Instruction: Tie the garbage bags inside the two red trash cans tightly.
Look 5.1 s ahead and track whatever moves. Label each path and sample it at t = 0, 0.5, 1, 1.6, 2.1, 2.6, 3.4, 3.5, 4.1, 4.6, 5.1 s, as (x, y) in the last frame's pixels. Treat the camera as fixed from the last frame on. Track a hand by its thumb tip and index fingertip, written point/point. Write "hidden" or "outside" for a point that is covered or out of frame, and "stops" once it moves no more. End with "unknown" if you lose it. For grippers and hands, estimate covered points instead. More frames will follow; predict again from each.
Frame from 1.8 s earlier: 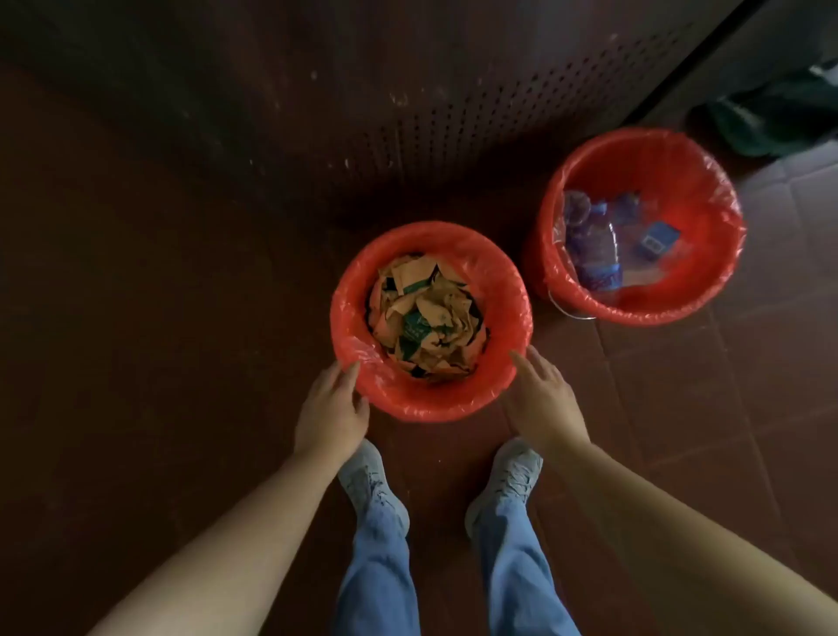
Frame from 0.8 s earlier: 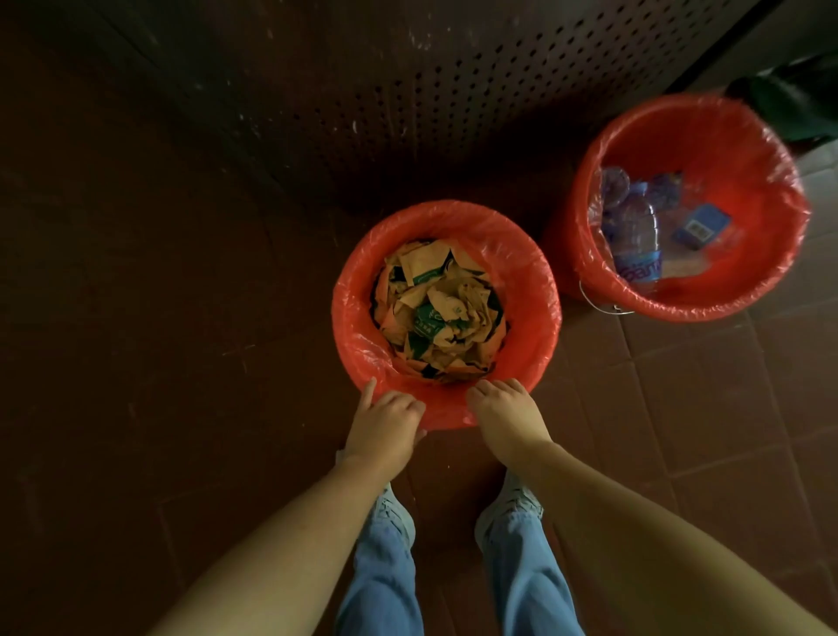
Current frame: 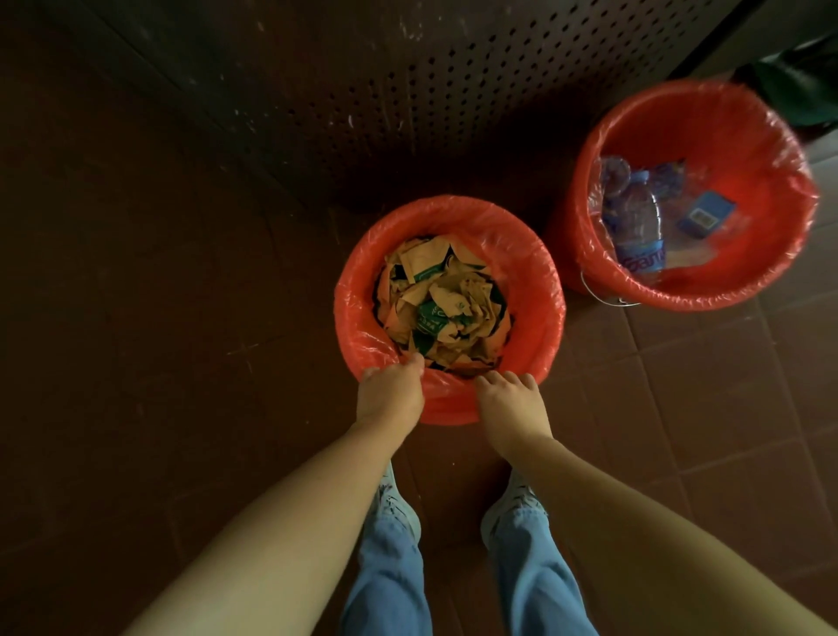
red garbage bag with cardboard scraps: (448, 304) (449, 297) (447, 293) (450, 290) (449, 289) (445, 290) (428, 289) (425, 289) (422, 293) (407, 278) (432, 291)
left hand: (411, 370)/(418, 364) (413, 374)/(423, 346) (399, 363)/(410, 350) (391, 354)/(379, 328) (408, 372)/(415, 334) (412, 362)/(420, 328) (375, 357)/(385, 308) (373, 365)/(369, 312) (343, 363)/(348, 371) (381, 308)/(389, 305) (423, 351)/(435, 342)
right hand: (487, 402)/(476, 386) (487, 392)/(480, 361) (557, 346)/(541, 335) (566, 320)/(569, 314) (562, 314)/(559, 311) (522, 276)/(533, 278) (446, 335)/(459, 328) (443, 321)/(451, 320) (404, 363)/(408, 360) (445, 304)/(439, 321) (470, 331)/(427, 316)

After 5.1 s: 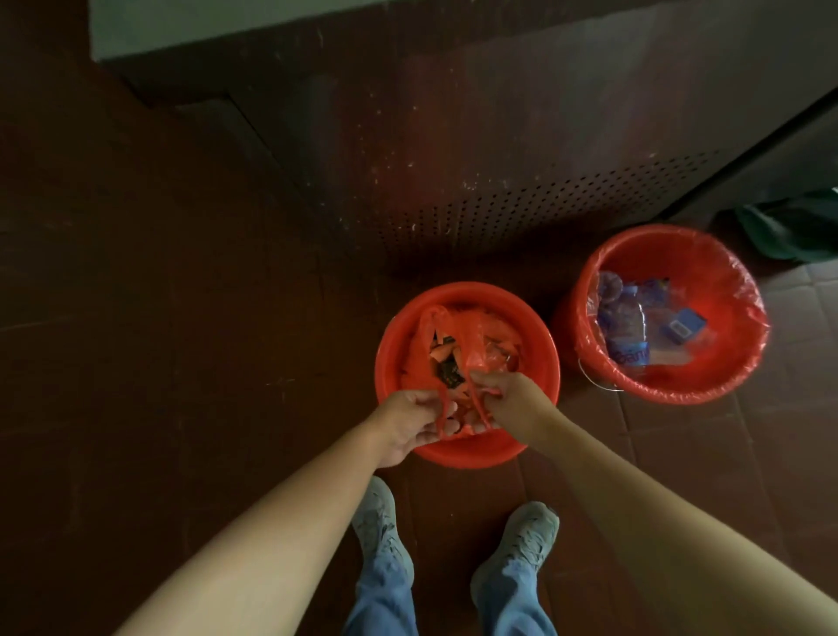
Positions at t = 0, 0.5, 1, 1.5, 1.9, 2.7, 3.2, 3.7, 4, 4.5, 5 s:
left hand: (452, 408)/(460, 402) (446, 391)/(446, 397) (385, 380)/(375, 390) (387, 360)/(375, 358) (381, 352)/(378, 360) (437, 371)/(453, 359) (439, 369)/(440, 380) (396, 349)/(386, 359) (394, 343)/(393, 350) (393, 356)/(396, 363) (416, 355)/(415, 346)
right hand: (487, 397)/(457, 382) (456, 402)/(425, 393) (476, 391)/(479, 391) (523, 367)/(513, 378) (538, 363)/(531, 363) (477, 367)/(455, 350) (446, 381)/(444, 378) (531, 361)/(529, 370) (532, 349)/(533, 349) (534, 361)/(536, 362) (504, 342)/(509, 347)

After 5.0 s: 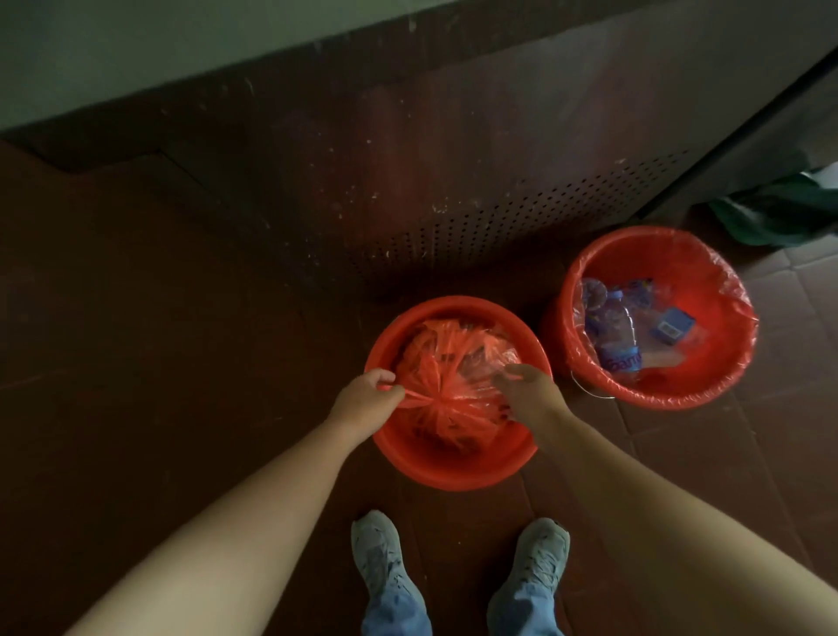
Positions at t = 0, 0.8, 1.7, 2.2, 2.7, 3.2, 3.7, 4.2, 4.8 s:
left hand: (401, 390)/(399, 379) (577, 384)/(557, 359) (775, 293)/(749, 275) (769, 263)/(742, 250) (731, 386)/(699, 359) (667, 429)/(646, 384) (669, 410)/(651, 391) (652, 380)/(655, 366) (652, 384)/(648, 371)
right hand: (491, 367)/(497, 372) (706, 392)/(703, 411) outside outside/(829, 280) (806, 361)/(787, 366) (701, 402)/(680, 393) (703, 391)/(693, 394) (694, 387)/(684, 372) (701, 382)/(703, 380)

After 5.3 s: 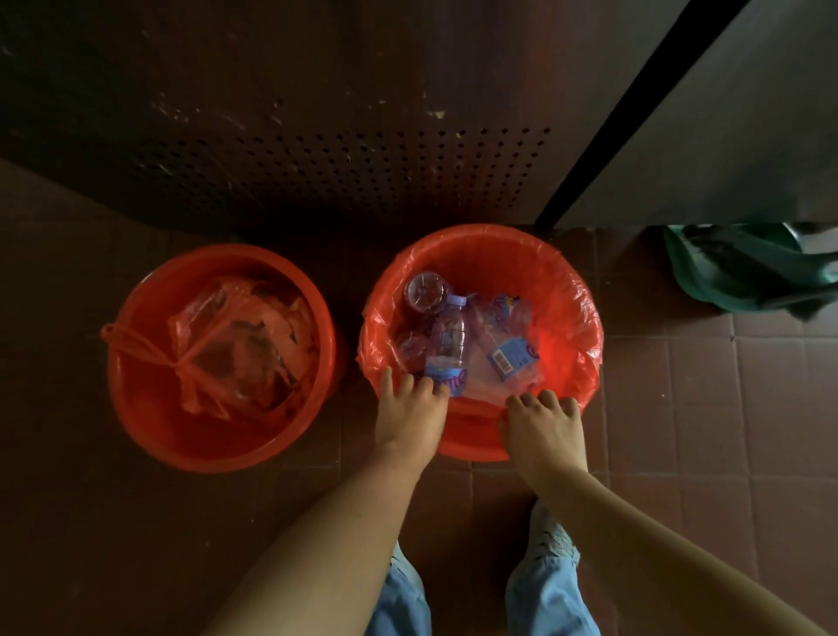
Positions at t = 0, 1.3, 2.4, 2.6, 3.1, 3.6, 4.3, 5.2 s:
red garbage bag with plastic bottles: (481, 336) (491, 313) (458, 307) (462, 313) (495, 322) (487, 321) (480, 318) (482, 329)
left hand: (427, 407)/(436, 385) (430, 341)/(440, 320) (391, 337)/(400, 311) (383, 347)/(391, 309) (470, 354)/(476, 337) (410, 303)/(399, 277) (431, 300)/(452, 308) (459, 347)/(467, 341)
right hand: (505, 417)/(513, 420) (522, 361)/(501, 328) (429, 348)/(411, 337) (439, 360)/(443, 349) (535, 351)/(562, 298) (535, 334)/(549, 274) (517, 309)/(506, 300) (482, 350)/(451, 325)

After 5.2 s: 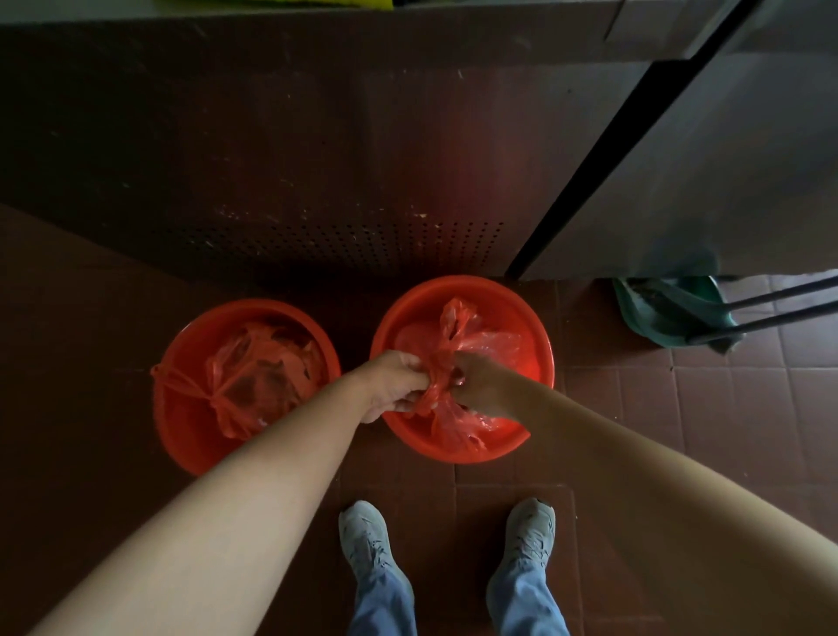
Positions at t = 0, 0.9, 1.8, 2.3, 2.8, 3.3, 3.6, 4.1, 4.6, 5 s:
left hand: (437, 387)/(443, 383) (358, 353)/(349, 367) (425, 357)/(440, 354) (456, 373)/(447, 378) (433, 373)/(436, 382) (443, 364)/(441, 365) (440, 379)/(443, 368) (398, 351)/(383, 352) (402, 361)/(402, 361) (399, 361)/(403, 359)
right hand: (454, 389)/(432, 370) (520, 370)/(528, 389) (482, 355)/(468, 366) (452, 385)/(434, 371) (448, 389)/(448, 384) (455, 378)/(456, 376) (453, 379)/(447, 377) (515, 366)/(520, 385) (533, 369)/(550, 363) (542, 373)/(537, 376)

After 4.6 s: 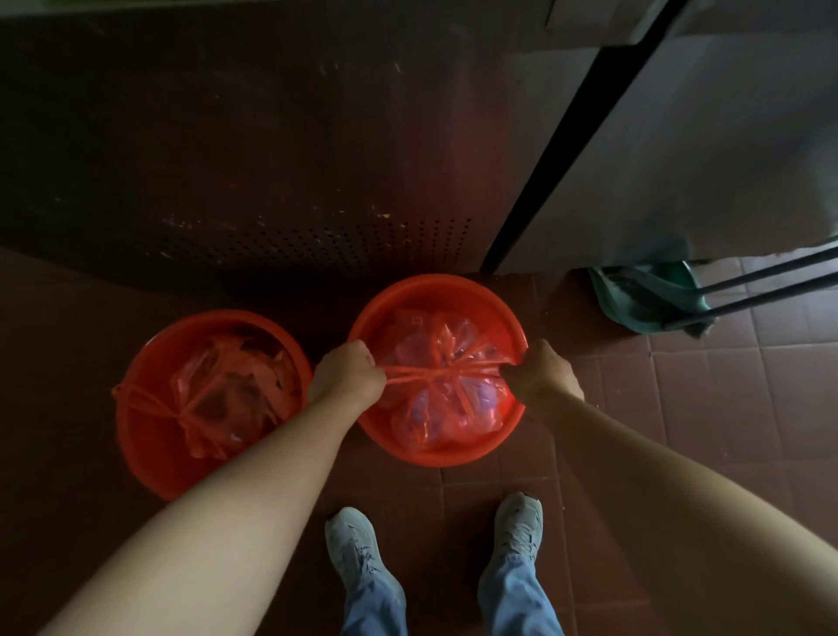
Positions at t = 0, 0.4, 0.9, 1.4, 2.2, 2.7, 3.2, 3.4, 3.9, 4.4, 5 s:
red garbage bag with cardboard scraps: (233, 393) (233, 393) (233, 393) (233, 393) (233, 393) (233, 393) (233, 393) (233, 393) (224, 395) (231, 393) (195, 393)
red garbage bag with plastic bottles: (443, 376) (444, 376) (427, 378) (417, 381) (311, 420) (337, 427) (357, 388) (343, 383) (334, 365) (337, 363) (325, 363)
left hand: (371, 368)/(372, 368) (369, 369)/(372, 366) (407, 371)/(412, 372) (398, 423)/(420, 408) (129, 427)/(148, 435) (124, 470)/(139, 474) (185, 441)/(169, 464) (203, 435)/(194, 454) (142, 407)/(139, 375) (139, 412)/(136, 408) (122, 396)/(122, 405)
right hand: (506, 368)/(524, 361) (516, 372)/(510, 375) (438, 373)/(431, 372) (409, 382)/(413, 385) (280, 356)/(271, 363) (252, 412)/(246, 418) (267, 402)/(280, 383) (275, 400)/(292, 387) (297, 398)/(308, 388) (304, 391)/(311, 386) (354, 347)/(359, 353)

